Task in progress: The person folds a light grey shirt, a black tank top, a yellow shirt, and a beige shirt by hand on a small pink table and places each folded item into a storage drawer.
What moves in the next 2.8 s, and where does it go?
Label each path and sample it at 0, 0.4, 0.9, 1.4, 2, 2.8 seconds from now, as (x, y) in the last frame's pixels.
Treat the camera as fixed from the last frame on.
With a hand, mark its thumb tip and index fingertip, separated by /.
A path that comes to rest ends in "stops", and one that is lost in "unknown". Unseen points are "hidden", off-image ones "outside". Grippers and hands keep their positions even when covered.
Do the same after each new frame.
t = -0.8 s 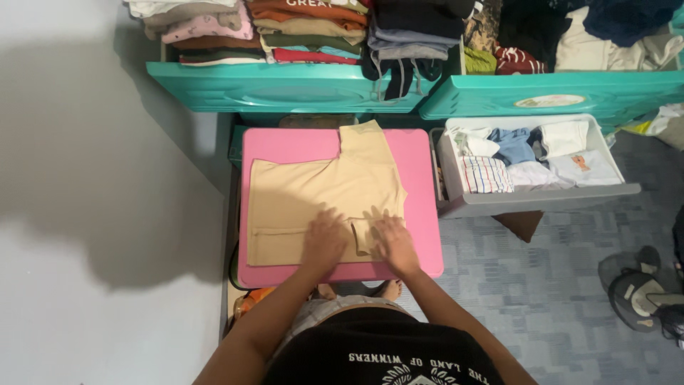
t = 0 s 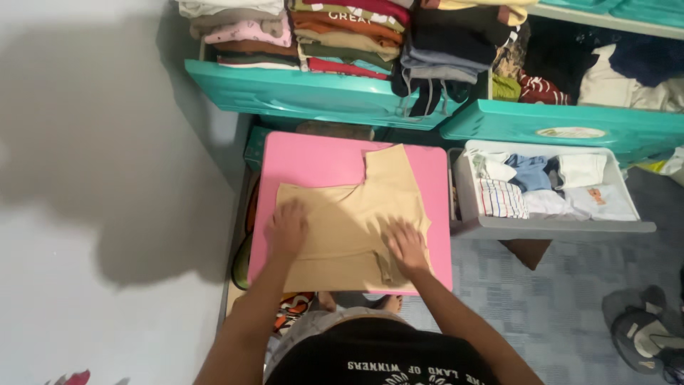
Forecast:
beige shirt: (351, 228) (352, 224) (354, 224) (354, 226) (354, 244) (355, 252)
left hand: (306, 222)/(302, 203) (289, 183)/(287, 183) (291, 178)/(289, 174) (286, 186)/(283, 184) (282, 240)/(284, 236) (395, 248)/(384, 232)
right hand: (388, 240)/(392, 222) (392, 213)/(401, 192) (403, 192)/(416, 174) (414, 190)/(414, 185) (419, 242)/(422, 229) (433, 257)/(422, 241)

